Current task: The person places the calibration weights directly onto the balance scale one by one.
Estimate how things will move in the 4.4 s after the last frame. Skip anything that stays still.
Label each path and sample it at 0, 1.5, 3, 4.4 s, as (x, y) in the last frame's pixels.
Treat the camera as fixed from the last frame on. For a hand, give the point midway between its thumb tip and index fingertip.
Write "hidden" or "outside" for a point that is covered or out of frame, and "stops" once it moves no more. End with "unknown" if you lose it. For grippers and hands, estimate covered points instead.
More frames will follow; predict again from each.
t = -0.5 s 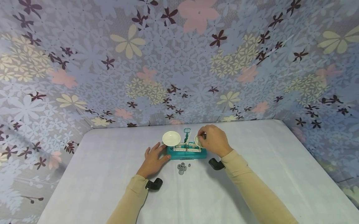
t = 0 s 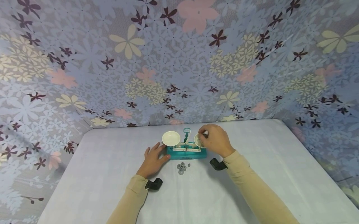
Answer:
right hand: (203, 134) (202, 145) (195, 159) (194, 162)

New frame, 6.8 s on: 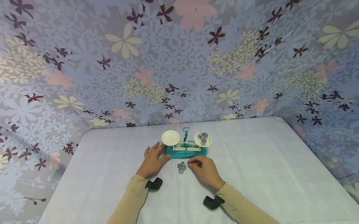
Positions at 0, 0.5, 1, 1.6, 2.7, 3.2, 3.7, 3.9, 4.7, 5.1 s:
tiny gray calibration weight: (189, 164) (189, 164) (189, 164) (188, 164) (189, 158) (193, 153) (195, 147) (196, 145) (198, 138) (198, 137)
right hand: (193, 163) (193, 163) (193, 162) (193, 162) (195, 157) (198, 153) (201, 146) (202, 144) (204, 137) (204, 136)

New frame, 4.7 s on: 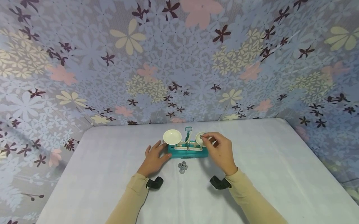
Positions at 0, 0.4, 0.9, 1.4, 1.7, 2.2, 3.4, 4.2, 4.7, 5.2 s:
right hand: (207, 137) (207, 136) (205, 136) (204, 137) (203, 138) (202, 139) (204, 137) (198, 143) (194, 149) (188, 157)

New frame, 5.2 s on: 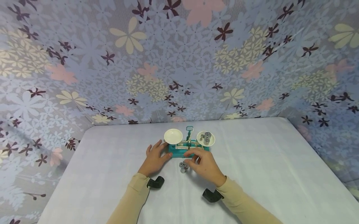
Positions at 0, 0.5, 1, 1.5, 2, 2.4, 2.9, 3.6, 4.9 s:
large gray calibration weight: (183, 170) (183, 170) (183, 170) (183, 170) (183, 170) (183, 170) (182, 170) (182, 169) (181, 158)
right hand: (189, 157) (188, 161) (188, 164) (187, 165) (187, 167) (186, 167) (186, 167) (186, 165) (187, 155)

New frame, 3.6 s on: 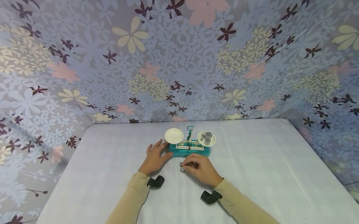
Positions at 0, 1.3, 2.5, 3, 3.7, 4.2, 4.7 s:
large gray calibration weight: (182, 169) (182, 158) (178, 147) (177, 143) (174, 138) (172, 135) (171, 134)
right hand: (187, 165) (187, 155) (184, 145) (182, 141) (179, 135) (177, 132) (175, 131)

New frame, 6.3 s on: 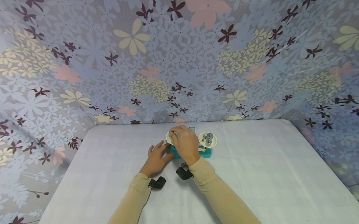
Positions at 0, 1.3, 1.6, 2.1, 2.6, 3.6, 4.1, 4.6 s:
right hand: (175, 131) (176, 132) (178, 133) (182, 139) (184, 147) (186, 156) (186, 160) (185, 162)

